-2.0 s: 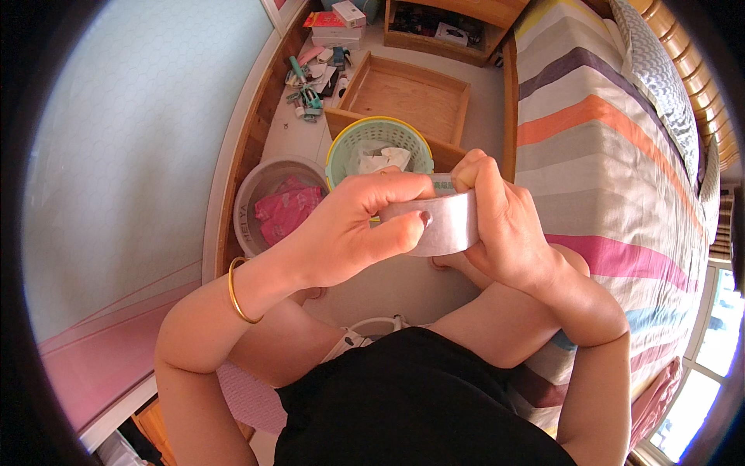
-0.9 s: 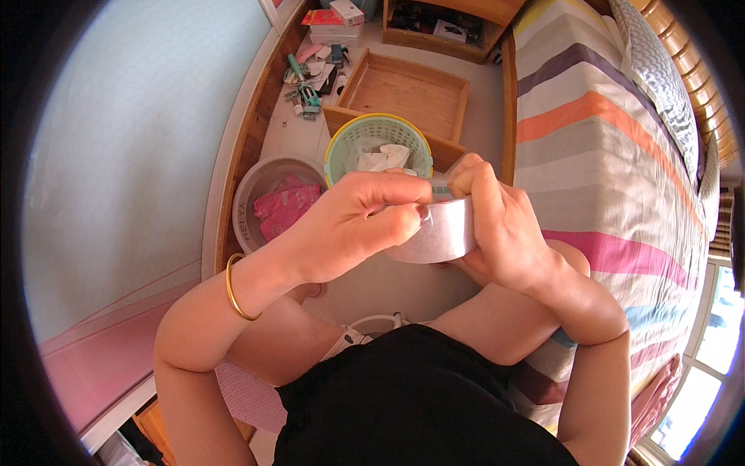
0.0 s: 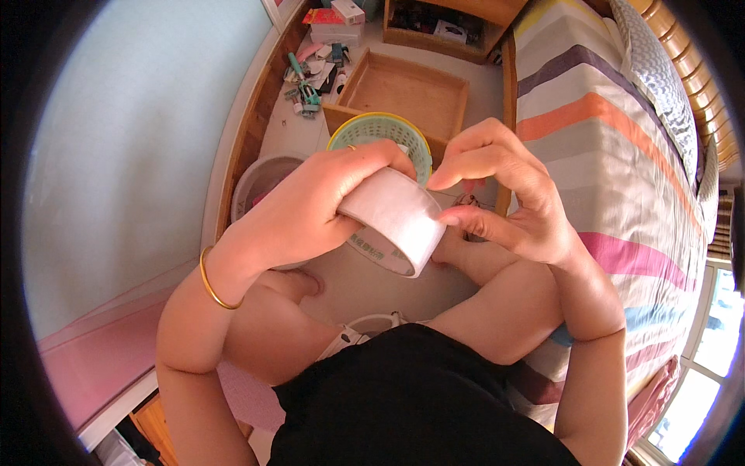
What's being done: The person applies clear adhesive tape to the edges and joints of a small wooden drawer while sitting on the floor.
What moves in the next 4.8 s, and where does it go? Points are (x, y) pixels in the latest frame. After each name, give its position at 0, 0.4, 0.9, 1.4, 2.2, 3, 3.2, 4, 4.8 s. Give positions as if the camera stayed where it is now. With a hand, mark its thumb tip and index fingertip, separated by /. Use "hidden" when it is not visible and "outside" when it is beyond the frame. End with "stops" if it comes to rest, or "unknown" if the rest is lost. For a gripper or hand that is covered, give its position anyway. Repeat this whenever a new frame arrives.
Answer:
roll of clear adhesive tape: (393, 221) (396, 239) (395, 240) (392, 227) (397, 214) (415, 196) (393, 212) (347, 280) (335, 188)
left hand: (370, 209)/(403, 182) (373, 223)/(399, 198) (374, 224)/(399, 200) (377, 215)/(396, 188) (372, 203)/(402, 172) (375, 217)/(363, 166) (398, 244)/(372, 167) (374, 282)/(355, 208) (364, 179)/(373, 146)
right hand: (455, 215)/(451, 182) (449, 235)/(449, 219) (448, 229)/(450, 212) (442, 230)/(425, 194) (456, 196)/(461, 186) (432, 186)/(428, 174) (418, 192)/(416, 180) (459, 219)/(469, 202) (550, 103)/(555, 97)

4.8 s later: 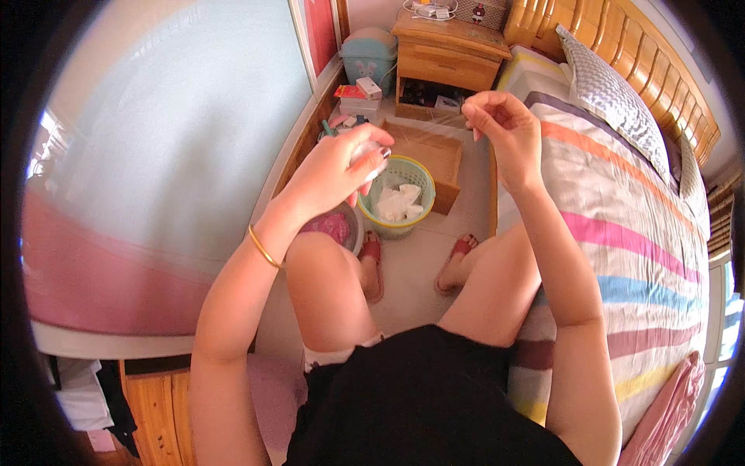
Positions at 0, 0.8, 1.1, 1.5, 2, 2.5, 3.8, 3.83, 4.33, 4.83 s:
roll of clear adhesive tape: (368, 161) (362, 150) (363, 133) (357, 155) (395, 131) (424, 151) (458, 123) (463, 120) (516, 109) (563, 121)
left hand: (383, 155)/(387, 145) (368, 163)/(373, 145) (375, 156)/(385, 150) (392, 153)/(393, 145) (402, 172)/(407, 142) (370, 191)/(363, 164) (409, 184)/(404, 200) (415, 189)/(407, 205) (516, 141)/(510, 128) (557, 132)/(561, 128)
right hand: (467, 107)/(471, 105) (446, 125)/(451, 123) (469, 131)/(475, 131) (501, 150)/(520, 148) (476, 120)/(486, 119) (467, 141)/(467, 131) (513, 99)/(513, 92) (516, 95)/(516, 88) (583, 95)/(583, 90) (614, 196)/(620, 188)

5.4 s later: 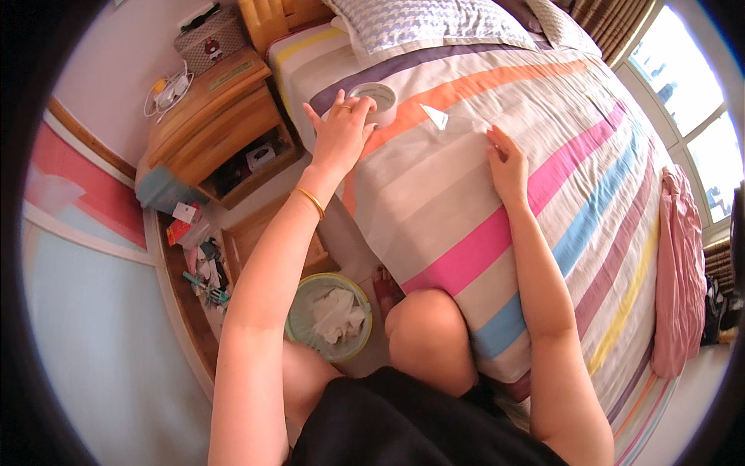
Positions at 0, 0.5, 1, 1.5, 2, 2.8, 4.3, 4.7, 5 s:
small wooden drawer: (258, 239) (258, 239) (258, 239) (266, 248) (240, 225) (193, 252) (281, 293) (266, 281) (273, 287)
left hand: (370, 124)/(369, 111) (216, 269)/(208, 261) (259, 299)/(267, 304) (273, 285)/(281, 288) (237, 272)/(241, 272) (125, 300)/(137, 291) (283, 410)/(207, 414) (260, 394)/(203, 390) (273, 379)/(244, 370)
right hand: (491, 151)/(493, 127) (302, 216)/(292, 201) (333, 244)/(350, 246) (333, 256)/(340, 264) (315, 241)/(316, 248) (267, 186)/(274, 178) (342, 234)/(335, 241) (335, 242)/(336, 246) (347, 241)/(350, 242)

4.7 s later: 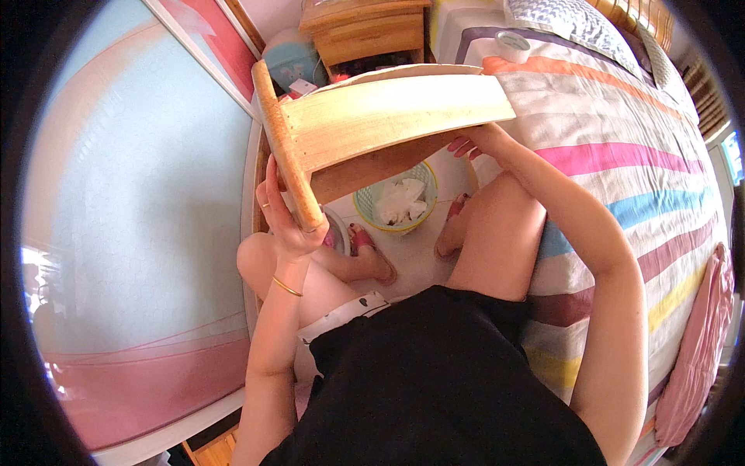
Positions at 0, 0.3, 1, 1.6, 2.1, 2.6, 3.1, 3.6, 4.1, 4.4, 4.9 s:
small wooden drawer: (378, 130) (373, 151) (389, 149) (396, 157) (394, 152) (380, 138) (378, 132) stops
small red scrap: (340, 78) (340, 78) (340, 78) (340, 78) (329, 102) (320, 88) (315, 108) (390, 208) hidden hidden hidden
left hand: (325, 205)/(274, 170) (327, 231)/(304, 210) (333, 219)/(319, 202) (301, 160)/(269, 70) (320, 97)/(335, 99) (316, 88)/(323, 88) (294, 109)/(303, 104) (379, 213)/(381, 202) (371, 241)/(374, 223) (379, 235)/(384, 216) (321, 133)/(331, 100)
right hand: (451, 125)/(448, 132) (462, 126)/(462, 132) (479, 136)/(481, 141) (488, 139)/(485, 134) (518, 124)/(502, 93) (479, 116)/(460, 50) (446, 114)/(428, 62) (402, 207)/(403, 207) (418, 212)/(417, 213) (414, 205)/(415, 205) (422, 115)/(422, 77)

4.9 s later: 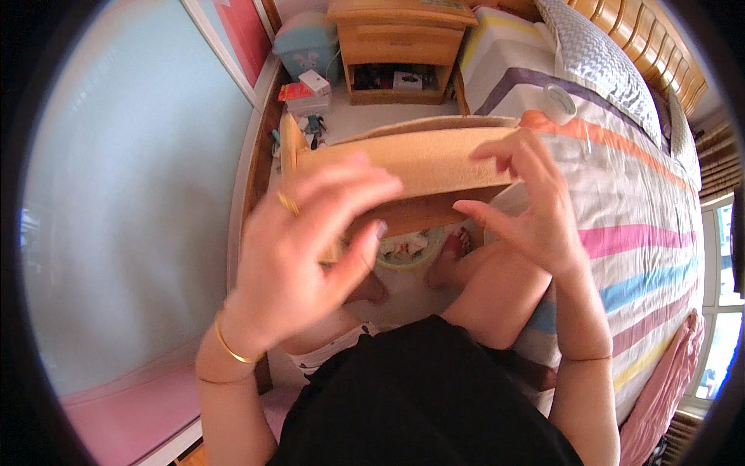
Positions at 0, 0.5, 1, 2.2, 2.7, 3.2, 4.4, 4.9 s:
small wooden drawer: (407, 175) (407, 175) (426, 188) (411, 186) (411, 157) (380, 146) (378, 187) (378, 190)
left hand: (364, 223)/(385, 186) (373, 213)/(391, 99) (399, 211)/(413, 126) (388, 203)/(401, 137) (378, 177)/(407, 116) (355, 194)/(371, 151) (349, 234)/(358, 214) (398, 275)/(383, 261)
right hand: (472, 204)/(486, 160) (488, 199)/(472, 105) (483, 199)/(473, 127) (491, 195)/(482, 139) (496, 185)/(501, 129) (429, 202)/(436, 161) (400, 244)/(399, 226) (398, 251)/(397, 235)

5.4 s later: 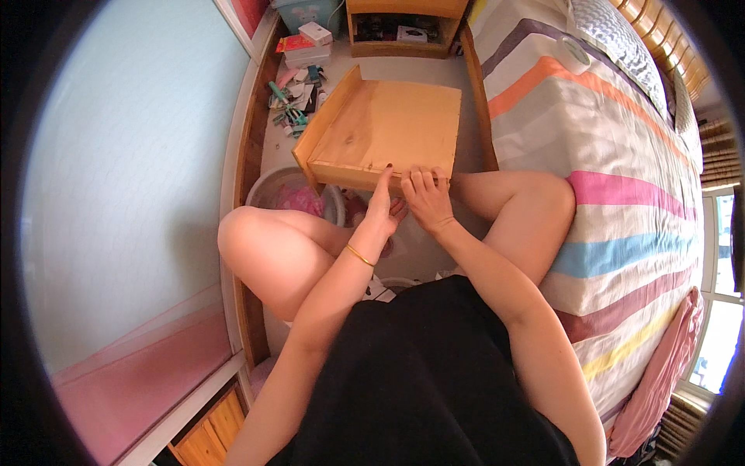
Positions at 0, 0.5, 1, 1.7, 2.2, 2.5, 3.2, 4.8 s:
left hand: (388, 167)/(393, 183) (391, 167)/(398, 176) (364, 162)/(366, 176) (358, 160)/(363, 175) (354, 155)/(367, 175) (356, 158)/(369, 180) (392, 168)/(382, 179) (367, 175)/(367, 180)
right hand: (411, 191)/(407, 172) (405, 193)/(402, 170) (445, 145)/(442, 165) (413, 143)/(411, 149) (412, 145)/(414, 151) (408, 145)/(411, 151) (411, 145)/(409, 151) (421, 163)/(421, 167)

